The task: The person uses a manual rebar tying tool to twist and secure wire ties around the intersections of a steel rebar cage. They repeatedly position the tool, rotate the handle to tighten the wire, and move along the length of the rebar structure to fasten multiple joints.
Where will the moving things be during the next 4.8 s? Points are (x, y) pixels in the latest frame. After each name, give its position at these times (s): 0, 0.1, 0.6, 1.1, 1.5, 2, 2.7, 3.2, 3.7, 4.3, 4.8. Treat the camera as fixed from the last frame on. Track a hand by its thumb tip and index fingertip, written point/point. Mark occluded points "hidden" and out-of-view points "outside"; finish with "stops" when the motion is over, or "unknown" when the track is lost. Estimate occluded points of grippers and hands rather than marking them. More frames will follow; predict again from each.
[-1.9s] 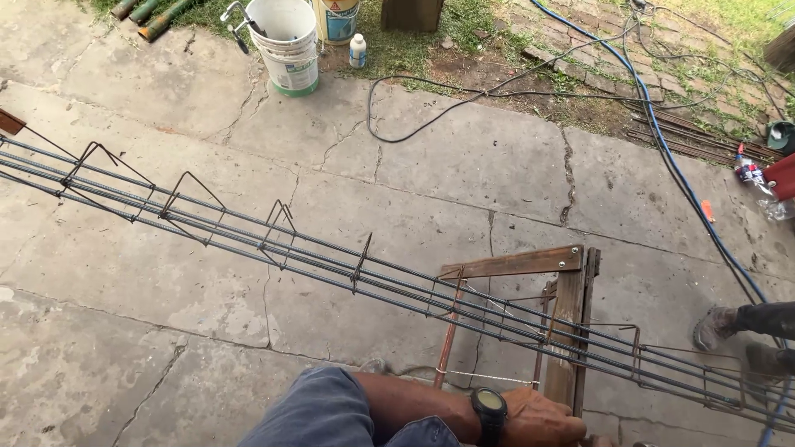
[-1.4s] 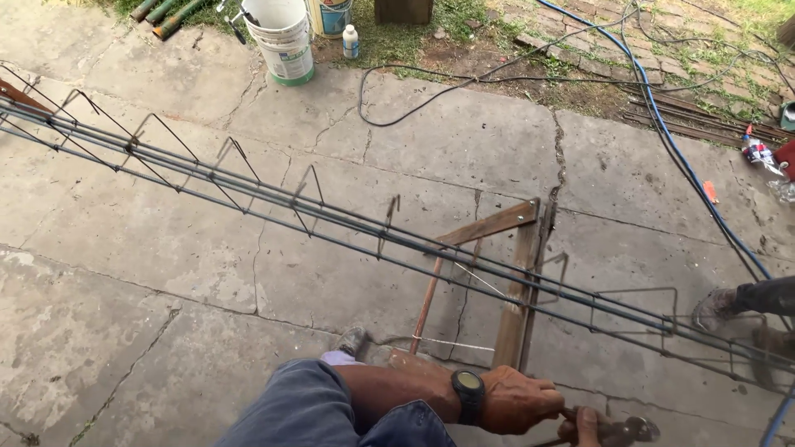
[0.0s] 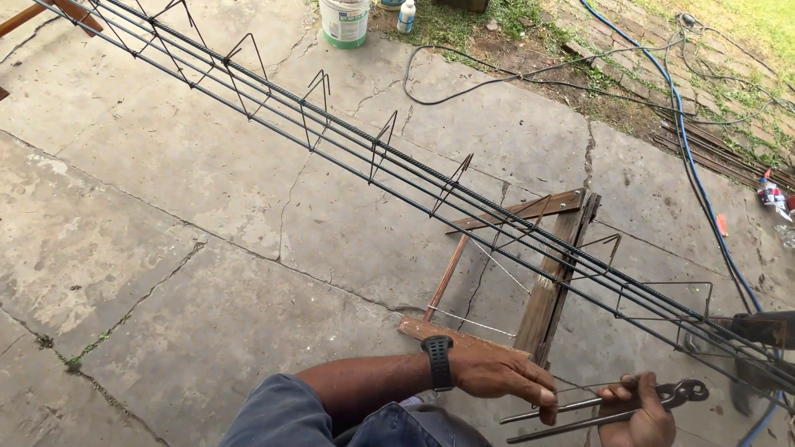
long steel tying pincers: (627, 405) (629, 409) (661, 428) outside outside outside (676, 375) (666, 372) (668, 343) (627, 310) (612, 313)
folded bundle of tie wire: (528, 395) (521, 395) (455, 374) (478, 406) (489, 413) (552, 414) (528, 319) (570, 297) (579, 293) hidden hidden
left hand: (552, 399)/(549, 423) (550, 395)/(532, 413) (515, 353)/(499, 376) (527, 421)/(538, 436) (528, 434)/outside (581, 425)/(576, 430) (543, 303)/(540, 294) (586, 287)/(588, 280) (597, 281)/(588, 297) (586, 291)/(581, 296) (596, 289)/(586, 289)
right hand: (650, 370)/(641, 380) (655, 373)/(644, 385) (686, 386)/(670, 400) (671, 437)/(655, 440) outside (676, 430)/(669, 436) (659, 346)/(653, 345) (643, 344)/(639, 349) (647, 321)/(639, 323) (609, 294)/(607, 291) (599, 299)/(604, 294)

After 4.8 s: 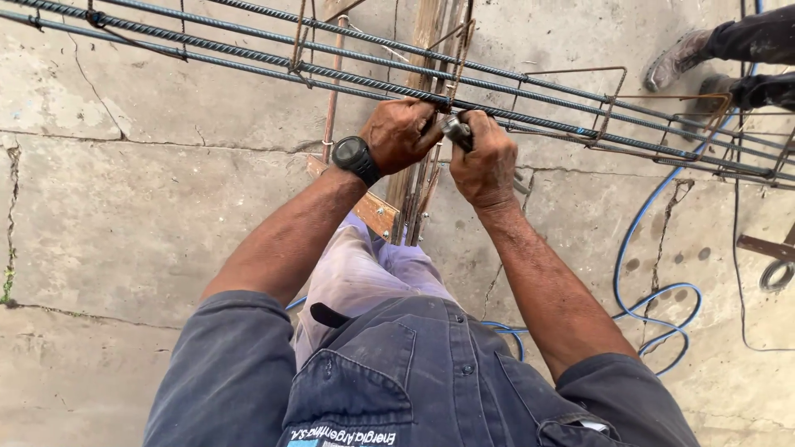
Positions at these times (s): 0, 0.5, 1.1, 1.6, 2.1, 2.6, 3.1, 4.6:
long steel tying pincers: (470, 147) (518, 134) (494, 139) (487, 142) (487, 142) (477, 134) (478, 144) (449, 203)
folded bundle of tie wire: hidden hidden hidden hidden hidden (397, 228) (420, 204) (416, 216)
left hand: (443, 119)/(429, 121) (442, 92)/(455, 81) (469, 93)/(448, 115) (462, 93)/(456, 107) (458, 106)/(451, 115) (447, 135)/(452, 154) (459, 138)/(457, 159) (462, 140)/(459, 160)
right hand: (455, 128)/(459, 121) (484, 106)/(490, 113) (506, 59)/(492, 75) (485, 68)/(489, 82) (462, 90)/(469, 89) (454, 94)/(465, 95) (456, 98)/(462, 98) (441, 244)/(438, 215)

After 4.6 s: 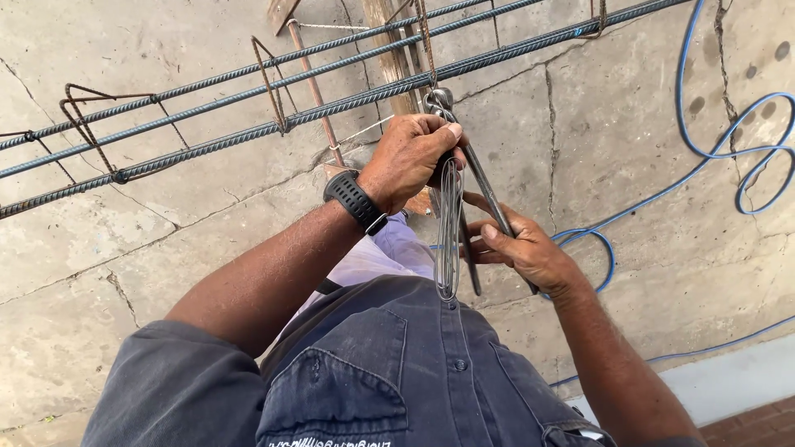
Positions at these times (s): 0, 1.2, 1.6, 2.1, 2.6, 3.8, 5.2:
long steel tying pincers: (472, 184) (466, 154) (458, 184) (467, 179) (464, 158) (500, 182) (563, 98)
folded bundle of tie wire: (448, 217) (479, 206) (466, 213) (479, 218) hidden (514, 222) (494, 194)
left hand: (457, 127)/(463, 146) (501, 129)/(486, 162) (475, 142)/(466, 173) (498, 138)/(476, 171) (521, 145)/(479, 154) (527, 199)/(518, 192) (500, 130)/(507, 146)
right hand: (483, 227)/(467, 196) (469, 230)/(488, 210) (448, 258)/(454, 256) (466, 256)/(480, 240) (474, 212)/(482, 212) (493, 244)/(532, 240) (561, 125)/(565, 131)

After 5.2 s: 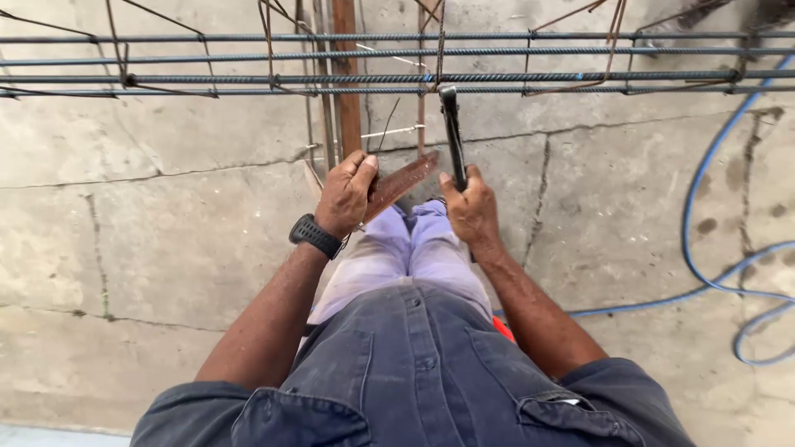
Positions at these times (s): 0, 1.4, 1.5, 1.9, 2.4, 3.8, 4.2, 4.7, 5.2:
long steel tying pincers: (456, 149) (520, 104) (538, 86) (621, 40) (490, 75) (483, 84) (483, 80) (465, 67) (471, 100)
folded bundle of tie wire: (350, 217) (394, 228) (400, 227) (387, 227) (392, 204) (406, 123) (411, 121) (390, 129) (385, 127)
left hand: (372, 157)/(380, 176) (421, 187)/(422, 172) (428, 185)/(443, 198) (406, 194)/(410, 234) (417, 171)/(427, 182) (428, 90)/(437, 74) (431, 90)/(439, 75) (431, 92)/(437, 87) (430, 92)/(437, 79)
right hand: (445, 174)/(456, 184) (477, 104)/(478, 121) (501, 77)/(500, 94) (601, 8)/(596, 32) (451, 74)/(457, 81) (437, 77)/(456, 79) (437, 75)/(454, 75) (445, 37)/(429, 49) (438, 108)/(448, 102)

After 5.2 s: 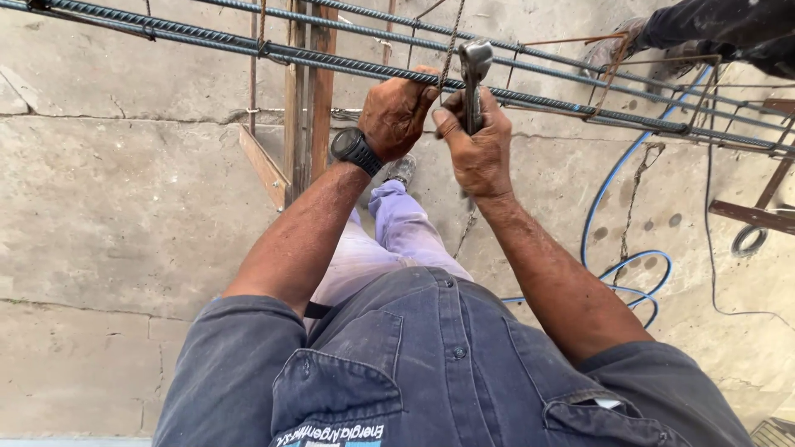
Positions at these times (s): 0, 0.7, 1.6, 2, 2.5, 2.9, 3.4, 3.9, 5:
long steel tying pincers: (473, 109) (335, 37) (513, 72) (501, 103) (492, 110) (498, 103) (497, 93) (488, 83) (478, 82)
folded bundle of tie wire: (375, 118) hidden (381, 116) (374, 116) (378, 115) (383, 113) (389, 107) (382, 151) (398, 229)
left hand: (432, 91)/(437, 77) (299, 14)/(287, 12) (465, 85)/(471, 70) (456, 90)/(462, 80) (436, 80)/(445, 81) (452, 85)/(458, 81) (452, 76)/(453, 72) (440, 90)/(441, 53) (450, 117)/(447, 134)
right hand: (438, 110)/(450, 106) (321, 33)/(330, 36) (487, 73)/(489, 80) (489, 65)/(473, 57) (475, 78)/(462, 50) (492, 59)/(473, 63) (464, 78)/(471, 60) (451, 75)/(468, 69) (447, 68)/(462, 64)

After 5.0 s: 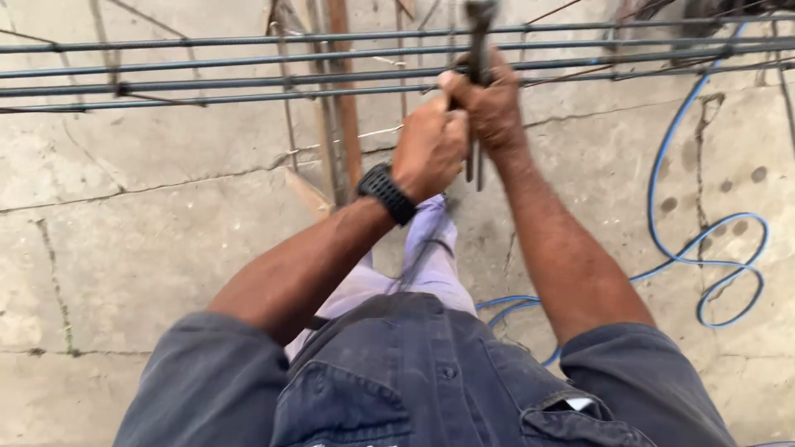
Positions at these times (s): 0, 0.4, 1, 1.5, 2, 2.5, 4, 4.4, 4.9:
long steel tying pincers: (477, 81) (479, 91) (471, 217) (453, 192) (452, 189) (454, 188) (453, 154) (462, 173) (456, 179)
folded bundle of tie wire: (425, 236) (435, 244) (432, 246) (426, 247) (424, 251) (421, 247) (453, 194) (476, 206) (453, 210)
left hand: (455, 119)/(455, 136) (464, 124)/(472, 136) (468, 131)/(475, 141) (466, 131)/(473, 143) (467, 136)/(470, 148) (466, 132)/(470, 144) (493, 152)/(455, 151) (500, 128)/(478, 151) (497, 160)/(476, 163)
right hand: (443, 75)/(457, 68) (444, 70)/(459, 46) (464, 242)/(460, 222) (451, 227)/(439, 193) (455, 232)/(439, 197) (455, 235)/(442, 197) (449, 201)/(451, 212) (455, 230)/(500, 211) (426, 241)/(437, 244)

